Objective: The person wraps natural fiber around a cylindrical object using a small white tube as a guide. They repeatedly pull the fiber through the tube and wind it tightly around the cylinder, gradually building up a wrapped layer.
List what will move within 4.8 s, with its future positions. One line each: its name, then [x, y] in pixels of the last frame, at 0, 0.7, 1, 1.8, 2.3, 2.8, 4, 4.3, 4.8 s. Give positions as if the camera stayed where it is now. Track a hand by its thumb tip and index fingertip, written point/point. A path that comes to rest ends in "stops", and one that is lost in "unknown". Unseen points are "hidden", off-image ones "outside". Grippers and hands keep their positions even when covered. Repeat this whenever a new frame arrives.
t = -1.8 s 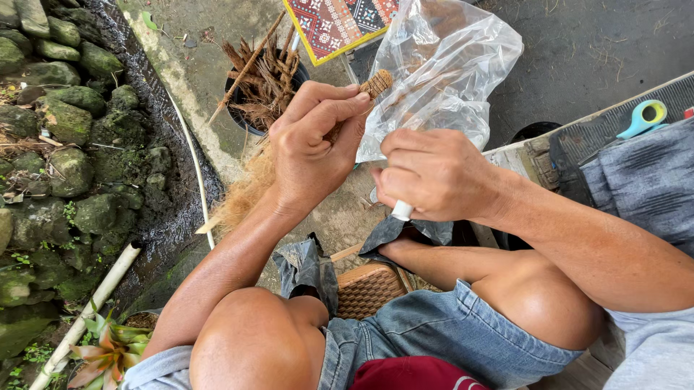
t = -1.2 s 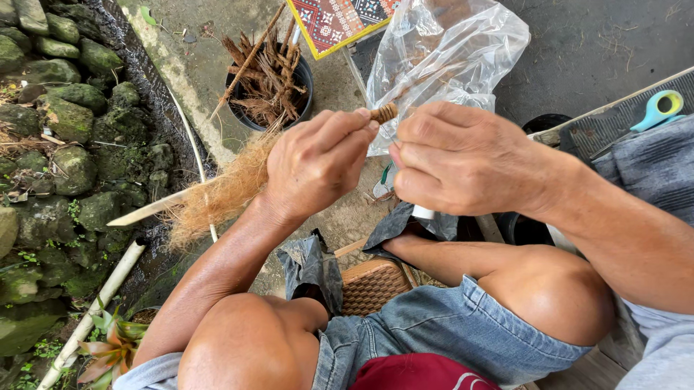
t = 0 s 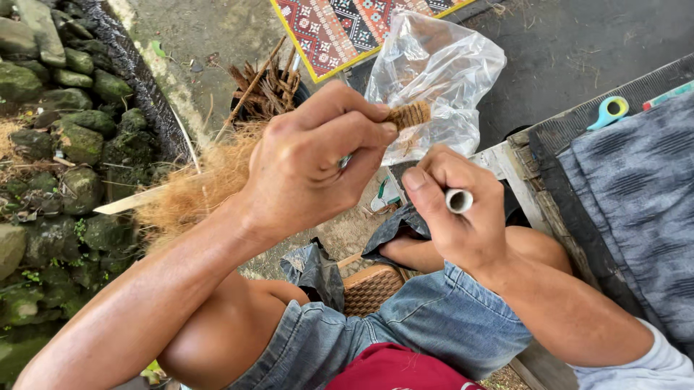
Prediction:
bamboo stick wrapped in coconut fiber: [236, 168] [237, 172] [251, 167] [295, 171] [306, 173] [320, 168] [416, 153] [416, 150] [400, 150]
small white tube with black thread: [459, 202] [397, 239] [404, 225] [514, 159] [501, 168] [487, 181] [495, 172] [499, 165] [504, 156]
left hand: [382, 140]/[385, 139] [364, 160]/[375, 143] [374, 123]/[363, 129] [411, 148]/[403, 150] [421, 167]/[409, 148] [425, 171]/[433, 109] [418, 166]/[427, 170] [421, 168]/[432, 152] [419, 160]/[414, 138]
right hand: [407, 174]/[431, 201] [394, 229]/[405, 219] [390, 221]/[410, 215] [460, 144]/[473, 136] [440, 139]/[434, 125] [428, 149]/[431, 129] [429, 152]/[427, 136] [434, 148]/[429, 131] [441, 139]/[435, 124]

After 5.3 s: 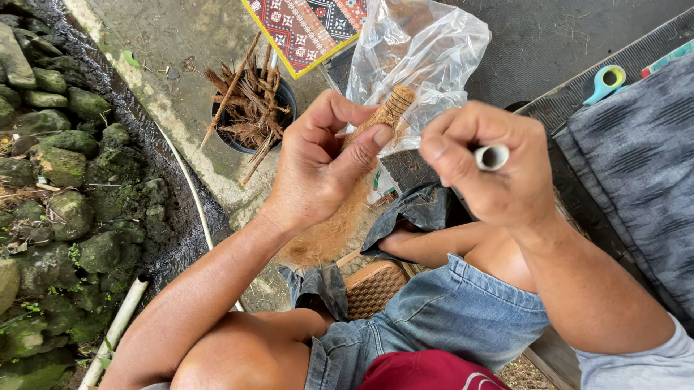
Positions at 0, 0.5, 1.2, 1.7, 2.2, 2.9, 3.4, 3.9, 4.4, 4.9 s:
bamboo stick wrapped in coconut fiber: [356, 173] [339, 146] [254, 189] [250, 185] [254, 178] [348, 131] [388, 135] [410, 157] [412, 152] [414, 151]
small white tube with black thread: [490, 157] [419, 232] [417, 247] [454, 214] [483, 144] [432, 189] [490, 140] [510, 148] [546, 140] [546, 137]
left hand: [381, 139]/[372, 126] [375, 135]/[357, 138] [363, 159]/[368, 153] [377, 192]/[379, 181] [390, 209]/[383, 204] [384, 120]/[378, 87] [404, 134]/[401, 102] [436, 164]/[431, 111] [580, 297]/[614, 271] [575, 277]/[592, 254]
right hand: [429, 144]/[443, 158] [389, 210]/[421, 213] [395, 249]/[416, 224] [409, 167]/[442, 187] [421, 162]/[474, 160] [392, 158]/[425, 167] [439, 128]/[437, 90] [450, 119]/[438, 105] [483, 110]/[471, 103] [485, 112]/[472, 104]

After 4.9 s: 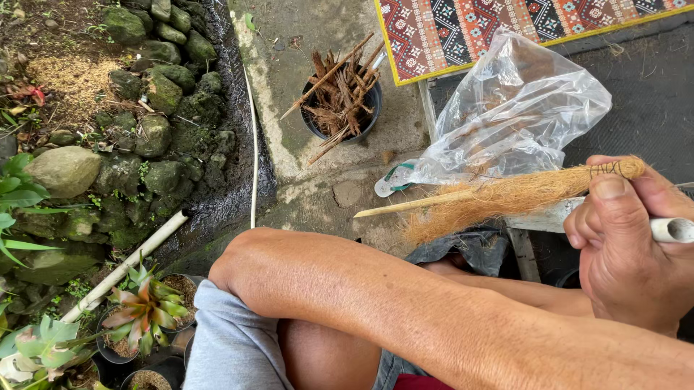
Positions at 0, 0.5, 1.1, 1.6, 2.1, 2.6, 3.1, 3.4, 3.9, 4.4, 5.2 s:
bamboo stick wrapped in coconut fiber: [510, 193] [523, 174] [582, 162] [561, 165] [467, 235] [457, 208] [439, 205] [421, 173] [415, 176] [421, 172] [349, 164]
small white tube with black thread: [671, 230] [692, 216] [674, 207] [641, 216] [652, 201] [622, 216] [534, 254] [546, 270] [605, 198] [620, 193] [533, 263]
left hand: [640, 385]/[670, 369] [636, 295]/[665, 272] [567, 180]/[574, 152] [551, 192]/[567, 137] [526, 171]/[546, 165] [481, 127]/[494, 136] [494, 145]/[490, 141] [460, 98]/[442, 87] [447, 97]/[432, 81] [453, 104]/[442, 98] [465, 144]/[462, 151]
right hand: [609, 181]/[594, 168] [625, 161]/[615, 151] [608, 161]/[591, 140] [577, 174]/[571, 143] [607, 164]/[568, 140] [574, 192]/[554, 202] [478, 224]/[518, 233] [497, 213]/[546, 241] [682, 148]/[563, 171] [563, 168]/[564, 151] [497, 226]/[491, 202]

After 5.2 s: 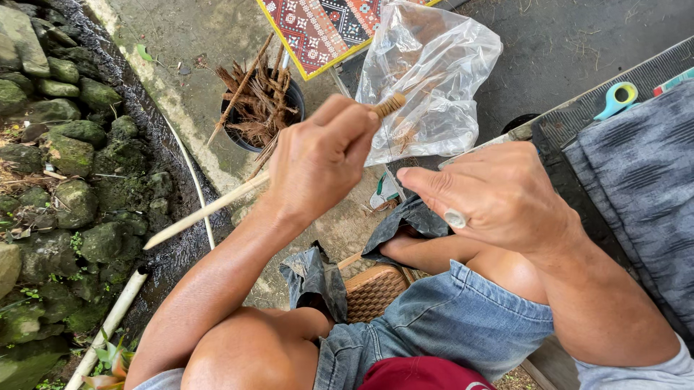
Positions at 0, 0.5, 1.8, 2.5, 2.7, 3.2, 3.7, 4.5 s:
bamboo stick wrapped in coconut fiber: [266, 177] [278, 176] [336, 142] [277, 176] [276, 175] [354, 177] [357, 204] [357, 156]
small white tube with black thread: [455, 218] [475, 181] [445, 198] [467, 189] [483, 171] [492, 153] [464, 186] [433, 198]
left hand: [369, 123]/[369, 131] [388, 201]/[401, 192] [374, 127]/[356, 138] [384, 195]/[392, 190] [386, 212]/[390, 205] [406, 185]/[378, 190] [391, 149]/[381, 145] [395, 143]/[380, 143]
right hand: [417, 193]/[402, 173] [452, 146]/[437, 137] [420, 173]/[405, 155] [436, 160]/[428, 153] [432, 172]/[425, 160] [437, 167]/[426, 151] [417, 158]/[420, 144] [441, 181]/[412, 152]

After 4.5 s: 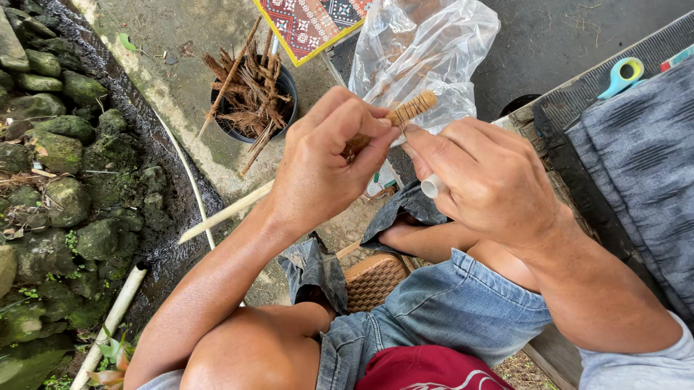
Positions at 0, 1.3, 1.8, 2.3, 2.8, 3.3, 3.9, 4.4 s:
bamboo stick wrapped in coconut fiber: [352, 145] [280, 169] [281, 166] [354, 197] [374, 187] [386, 159] [391, 173] [376, 194]
small white tube with black thread: [433, 186] [436, 194] [457, 172] [481, 143] [480, 152] [473, 151] [458, 163] [482, 147]
left hand: [392, 130]/[376, 131] [399, 160]/[394, 148] [393, 210]/[395, 201] [402, 220]/[394, 201] [395, 150]/[389, 133] [417, 170]/[392, 128] [406, 186]/[421, 131] [402, 173]/[419, 126]
right hand: [440, 169]/[409, 139] [430, 159]/[410, 141] [423, 187]/[424, 179] [442, 170]/[437, 164] [429, 147]/[409, 112] [418, 146]/[411, 122] [405, 166]/[396, 146] [429, 153]/[414, 141]

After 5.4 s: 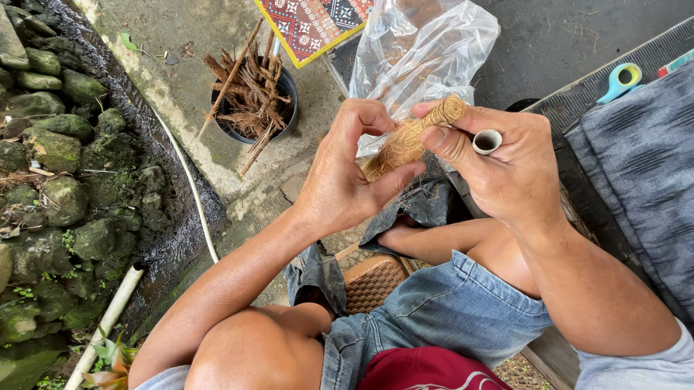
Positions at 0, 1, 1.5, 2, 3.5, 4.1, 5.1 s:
bamboo stick wrapped in coconut fiber: [396, 152] [400, 165] [397, 166] [396, 171] [405, 173] [400, 173] [377, 196]
left hand: [418, 171]/[388, 123] [401, 149]/[393, 139] [397, 144]/[387, 134] [395, 139]/[389, 139] [404, 144]/[409, 125] [421, 156]/[424, 121] [397, 139]/[390, 103]
right hand: [428, 133]/[423, 109] [440, 129]/[433, 107] [432, 138]/[426, 123] [430, 146]/[421, 127] [431, 143]/[424, 135] [428, 138]/[422, 126] [428, 135]/[420, 113]

